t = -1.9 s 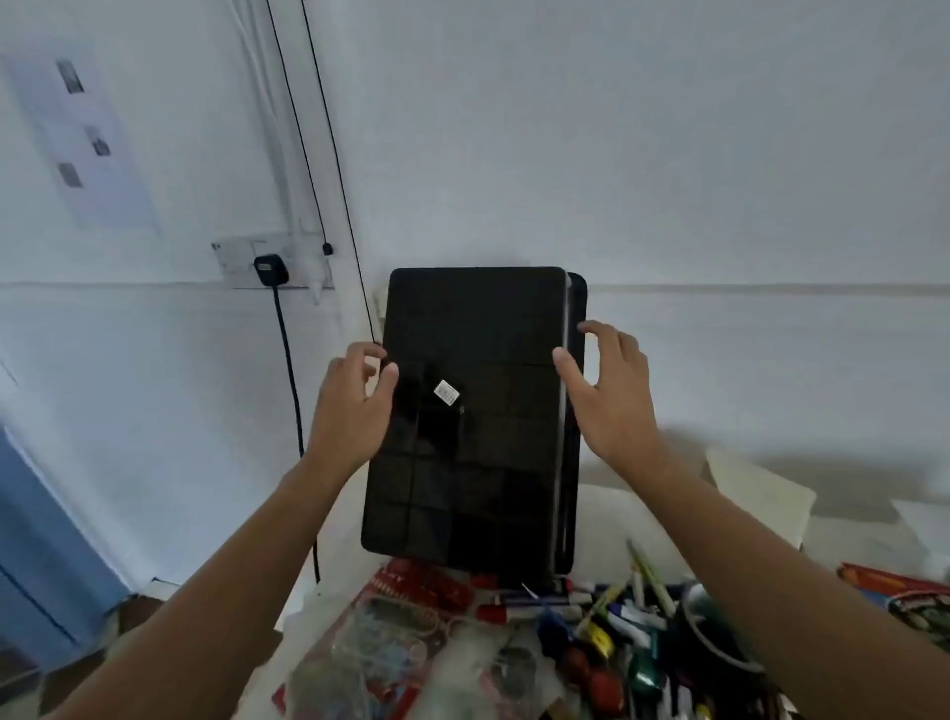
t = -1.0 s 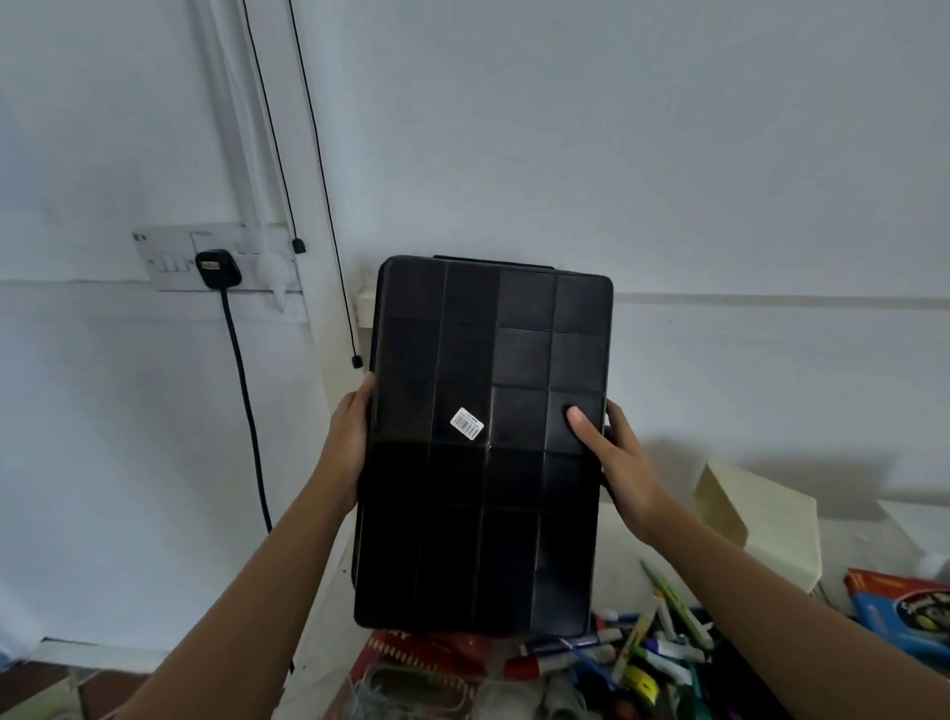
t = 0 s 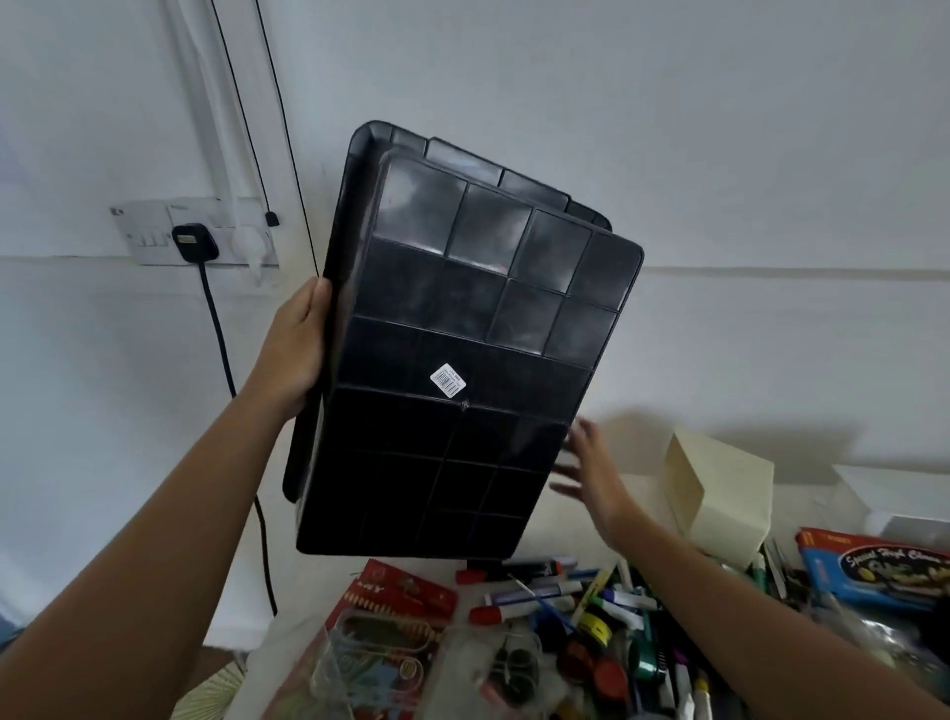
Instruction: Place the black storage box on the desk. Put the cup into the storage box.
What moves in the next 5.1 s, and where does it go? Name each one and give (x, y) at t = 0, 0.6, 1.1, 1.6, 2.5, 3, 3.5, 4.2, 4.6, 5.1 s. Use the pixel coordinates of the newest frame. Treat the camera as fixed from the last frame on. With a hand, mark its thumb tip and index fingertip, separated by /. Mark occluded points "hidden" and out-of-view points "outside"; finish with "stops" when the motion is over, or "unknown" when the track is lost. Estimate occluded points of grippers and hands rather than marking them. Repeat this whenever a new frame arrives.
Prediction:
black storage box: (460, 353) (455, 360) (439, 479) (438, 480) (447, 487) (466, 481) (481, 479) stops
black cup with pale inside: hidden outside outside outside outside outside outside outside (527, 591) (371, 476)
black cup with pale inside: (722, 614) (722, 614) (722, 614) (722, 614) (722, 614) (722, 614) (709, 606) (730, 616) (627, 524) (444, 453)
left hand: (329, 277)/(348, 311) (397, 286)/(398, 307) (489, 429)/(471, 425) (490, 492)/(472, 484) (496, 551)/(491, 537) (519, 549)/(512, 531) (624, 648)/(611, 630) (659, 711)/outside (511, 539)/(491, 549) (369, 432)/(364, 435)
right hand: (561, 419)/(552, 422) (505, 607)/(499, 582) (523, 632)/(505, 583) (536, 637)/(522, 605) (638, 529)/(636, 496) (640, 523)/(635, 482) (674, 579)/(690, 572) (713, 608)/(714, 596) (624, 535)/(628, 500) (451, 478)/(439, 461)

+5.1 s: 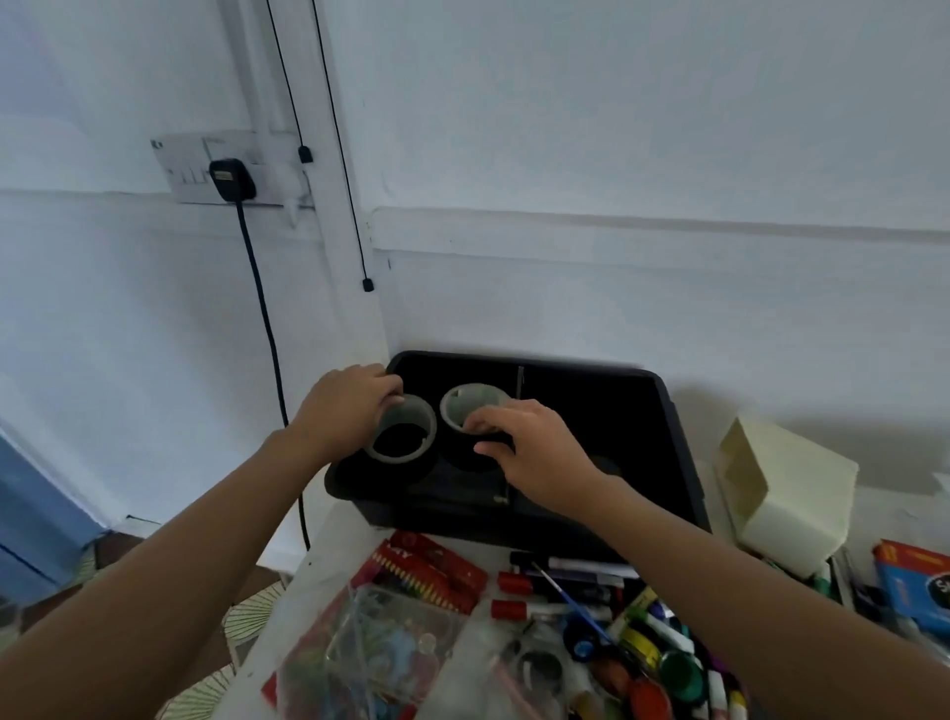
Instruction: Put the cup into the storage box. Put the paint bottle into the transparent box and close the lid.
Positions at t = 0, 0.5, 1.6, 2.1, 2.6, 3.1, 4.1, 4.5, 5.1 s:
black cup with pale inside: (399, 435) (401, 472) hidden hidden hidden (398, 469) stops
black cup with pale inside: (475, 419) (460, 475) hidden (467, 479) stops
black cup with pale inside: hidden hidden outside outside (619, 478) (410, 371) (421, 419) stops
black cup with pale inside: hidden hidden outside outside (792, 486) (500, 374) (476, 427) stops
left hand: (400, 390)/(395, 392) (373, 439)/(394, 446) outside outside (592, 470)/(624, 473) (379, 361)/(397, 354) (414, 424)/(424, 422) (412, 507)/(422, 508) (358, 653)/(351, 601)
right hand: (481, 446)/(469, 427) (451, 490)/(466, 501) outside outside (836, 545)/(822, 505) (493, 416)/(487, 391) (445, 439)/(477, 470) (504, 525)/(496, 520) outside/(480, 631)

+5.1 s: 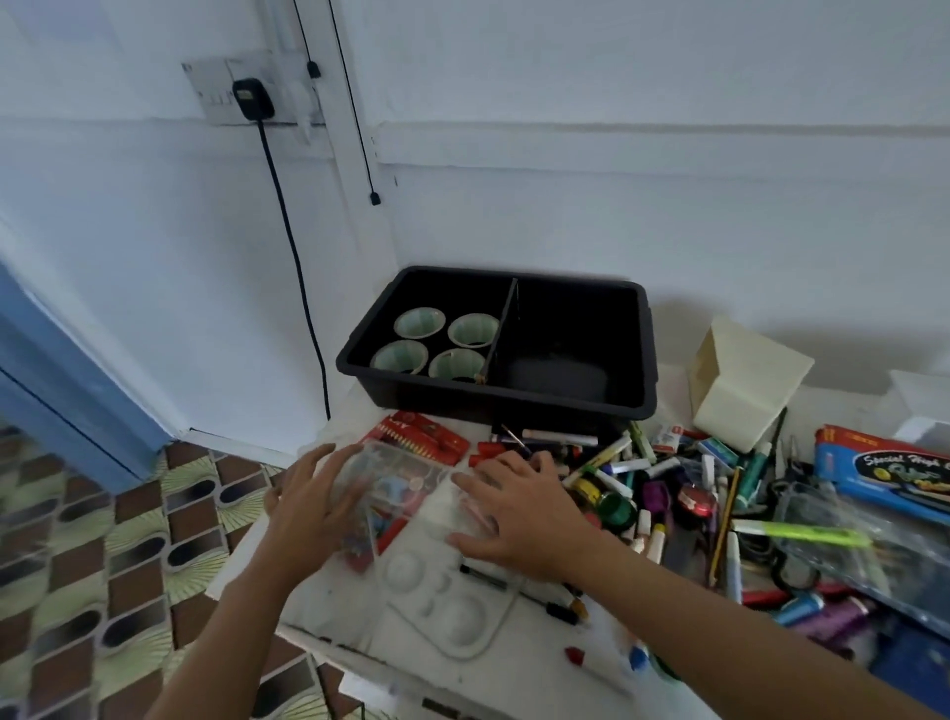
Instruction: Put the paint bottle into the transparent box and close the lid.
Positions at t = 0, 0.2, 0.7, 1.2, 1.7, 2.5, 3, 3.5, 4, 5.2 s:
transparent plastic box: (389, 497) (386, 492) (358, 500) (395, 454) (482, 483) (518, 491) (517, 506) (504, 502) (511, 494) (542, 456)
teal paint bottle: (615, 511) (615, 511) (615, 511) (615, 511) (616, 510) (650, 487) (635, 495) (596, 516) (603, 503) (634, 483)
left hand: (358, 474)/(357, 449) (355, 489)/(348, 458) (303, 503)/(303, 457) (361, 425)/(376, 413) (438, 471)/(412, 418) (458, 472)/(450, 433) (426, 460)/(448, 456) (418, 469)/(438, 462) (436, 468)/(450, 475) (505, 537)/(483, 454)
right hand: (449, 533)/(455, 470) (451, 535)/(452, 471) (443, 529)/(457, 476) (459, 502)/(460, 471) (607, 524)/(609, 485) (633, 502)/(654, 469) (627, 504)/(624, 475) (587, 531)/(580, 497) (596, 514)/(590, 489) (584, 512)/(607, 436)

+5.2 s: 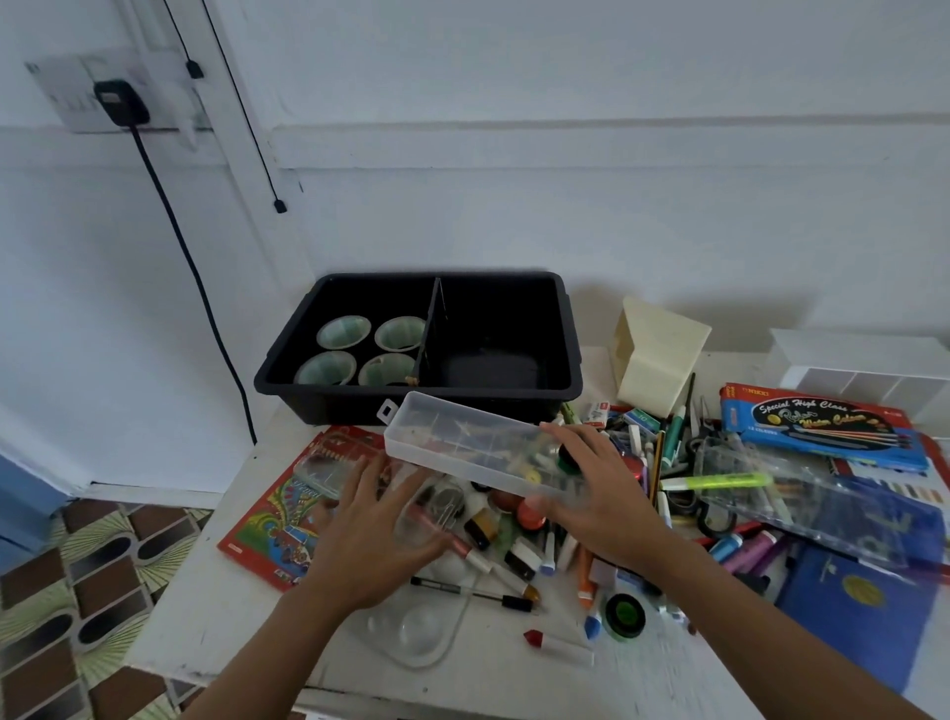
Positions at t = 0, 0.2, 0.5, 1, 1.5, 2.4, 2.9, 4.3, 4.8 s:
transparent plastic box: (482, 448) (473, 451) (449, 478) (418, 481) (330, 486) (344, 490) (358, 486) (365, 473) (382, 480)
teal paint bottle: (570, 460) (563, 462) (533, 476) (503, 469) (409, 438) (422, 444) (438, 433) (437, 420) (454, 421)
black paint bottle: hidden (437, 525) (437, 525) (437, 525) (437, 525) (446, 447) (442, 454) (455, 445) (471, 448)
ochre yellow paint bottle: (482, 527) (482, 527) (482, 527) (482, 527) (482, 527) (482, 527) (482, 527) (479, 462) (453, 470)
left hand: (453, 534)/(424, 456) (420, 552)/(410, 472) (352, 612)/(378, 523) (298, 453)/(309, 465) (224, 469)/(253, 477) (244, 466)/(269, 472) (252, 472)/(283, 474) (267, 459)/(292, 463) (300, 470)/(318, 459)
right hand: (527, 496)/(541, 420) (521, 500)/(533, 425) (494, 519)/(503, 441) (466, 523)/(476, 437) (468, 468)/(466, 469) (464, 451)/(433, 427) (439, 475)/(446, 457) (483, 473)/(470, 443) (454, 482)/(453, 471)

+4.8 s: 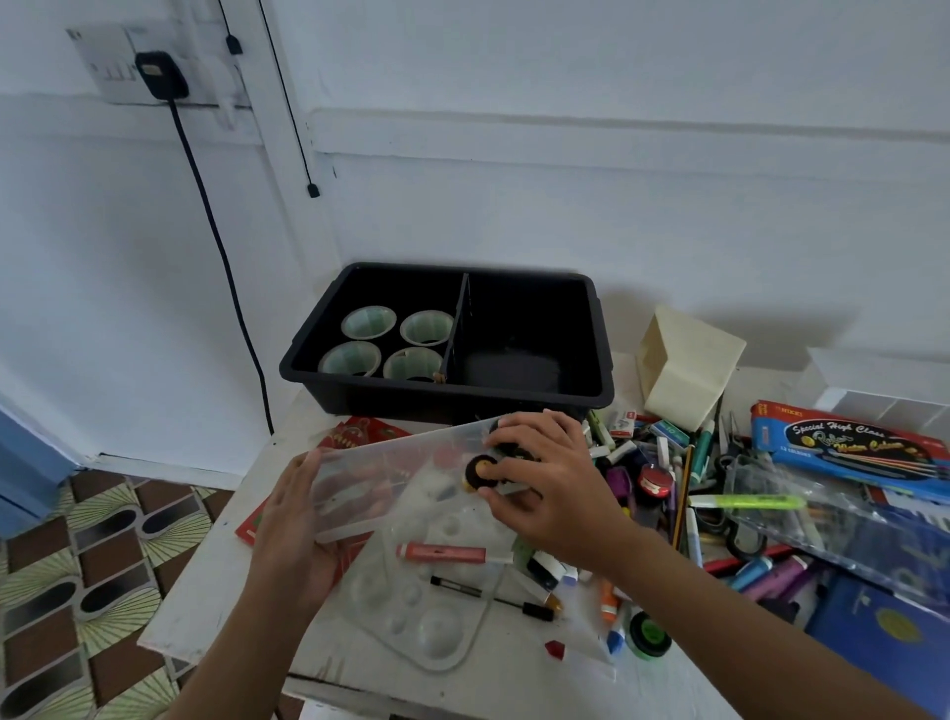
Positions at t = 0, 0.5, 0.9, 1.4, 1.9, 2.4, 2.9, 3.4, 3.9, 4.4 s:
transparent plastic box: (408, 478) (422, 470) (419, 481) (434, 496) (432, 488) (444, 492) (470, 473) (488, 463) (479, 494) (464, 489)
teal paint bottle: (487, 423) (504, 425) (500, 433) hidden hidden hidden (554, 426) (571, 416) hidden hidden
black paint bottle: (500, 452) (518, 456) (514, 460) hidden hidden hidden (571, 454) (587, 444) hidden hidden
ochre yellow paint bottle: (482, 472) (481, 464) (478, 468) (506, 483) (503, 478) (521, 476) (535, 463) (550, 451) (562, 476) hidden
white paint bottle: (545, 570) (545, 570) (548, 568) (514, 436) (497, 441) (504, 446) (522, 432) (539, 423) hidden hidden
red paint bottle: (653, 484) (653, 484) (653, 484) (653, 484) (653, 484) (653, 484) (661, 475) (669, 465) (537, 461) (511, 479)
left hand: (328, 462)/(345, 452) (322, 446)/(346, 447) (337, 469)/(350, 463) (346, 467)/(370, 460) (342, 457)/(369, 460) (357, 458)/(377, 453) (377, 448)/(400, 452) (399, 442)/(418, 444) (404, 460)/(429, 470) (381, 455)/(406, 456)
right hand: (484, 485)/(483, 474) (545, 505)/(538, 498) (545, 593)/(522, 555) (513, 439)/(505, 421) (490, 453)/(491, 437) (485, 489)/(508, 458) (640, 460)/(637, 435) (657, 481)/(663, 453) (534, 479)/(538, 450) (519, 492)/(515, 471)

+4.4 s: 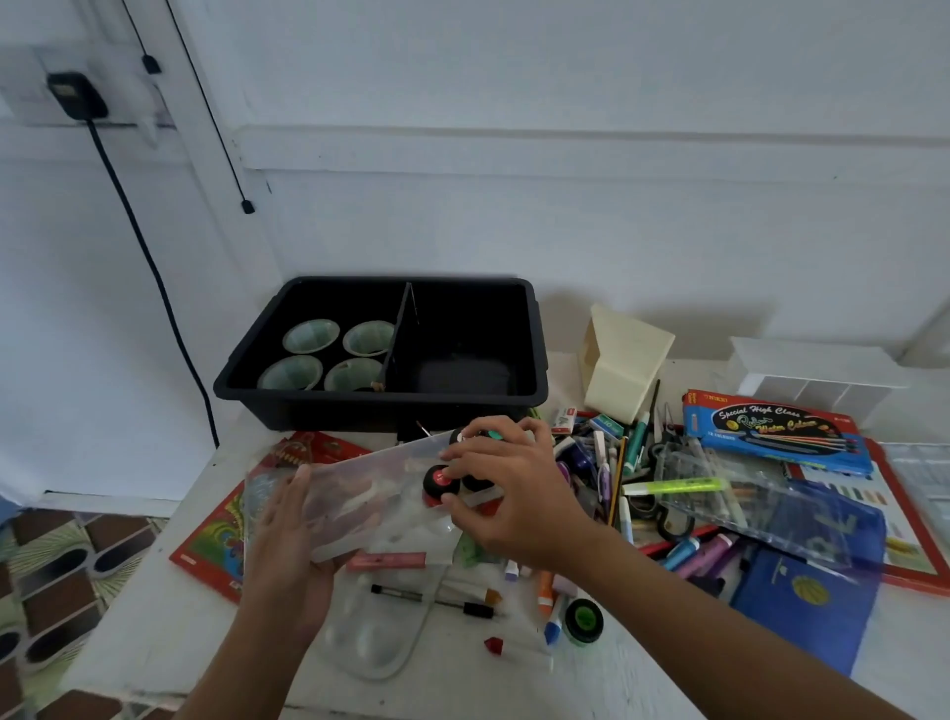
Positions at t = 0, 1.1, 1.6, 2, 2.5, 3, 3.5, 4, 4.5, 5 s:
transparent plastic box: (398, 494) (441, 500) (443, 499) (427, 506) (373, 470) (338, 446) (322, 459) (322, 470) (334, 479) (336, 479)
teal paint bottle: hidden (524, 446) hidden hidden hidden hidden (405, 410) (403, 414) (409, 420) hidden
black paint bottle: hidden (539, 476) hidden hidden hidden hidden (418, 439) (418, 442) (425, 445) hidden
ochre yellow paint bottle: hidden (506, 486) hidden hidden hidden (422, 431) (386, 448) (387, 455) (396, 459) hidden
white paint bottle: hidden (495, 454) (522, 444) hidden hidden hidden (371, 415) (369, 424) (379, 430) (388, 428)
red paint bottle: (441, 481) (475, 497) (497, 492) (482, 492) (427, 459) (376, 443) (346, 456) (348, 468) (361, 472) (373, 471)
green paint bottle: (582, 621) (588, 608) (495, 443) (466, 447) (415, 422) (377, 412) (342, 428) (339, 437) (348, 445) (358, 442)
brown paint bottle: (468, 503) (468, 503) (468, 503) (468, 503) (468, 503) (468, 503) (468, 502) (468, 501) (465, 497) (411, 450)
left hand: (309, 466)/(338, 466) (344, 478)/(372, 481) (364, 471)/(390, 474) (345, 484)/(372, 483) (291, 447)/(311, 446) (263, 422)/(289, 424) (221, 437)/(247, 443) (222, 463)/(239, 463) (236, 473)/(252, 475) (247, 474)/(262, 471)
right hand: (447, 492)/(445, 473) (575, 627)/(555, 593) (495, 457)/(486, 425) (466, 461)/(447, 442) (420, 428)/(413, 414) (370, 426)/(377, 413) (438, 461)/(452, 468) (468, 487)/(464, 476) (465, 514)/(461, 483) (407, 471)/(398, 432)

